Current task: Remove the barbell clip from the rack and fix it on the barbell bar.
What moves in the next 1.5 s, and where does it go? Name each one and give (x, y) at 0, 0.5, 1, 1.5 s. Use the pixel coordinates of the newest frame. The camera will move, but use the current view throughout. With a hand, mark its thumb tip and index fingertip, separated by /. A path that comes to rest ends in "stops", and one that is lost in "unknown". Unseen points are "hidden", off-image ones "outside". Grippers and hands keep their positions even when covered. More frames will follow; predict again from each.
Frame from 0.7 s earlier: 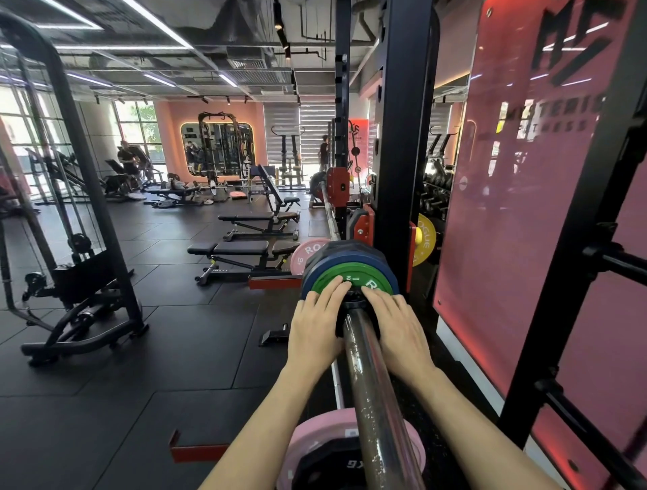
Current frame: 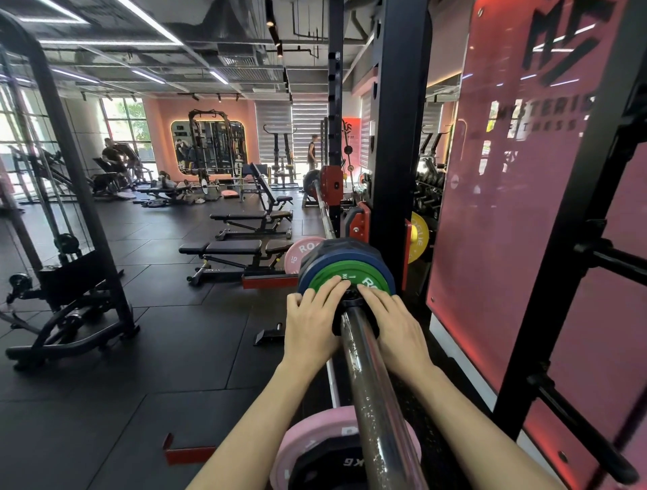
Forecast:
left hand: (342, 316)/(341, 282) (339, 336)/(334, 286) (342, 379)/(323, 315) outside/(318, 420)
right hand: (361, 323)/(361, 285) (362, 328)/(363, 285) (382, 370)/(381, 320) outside/(435, 434)

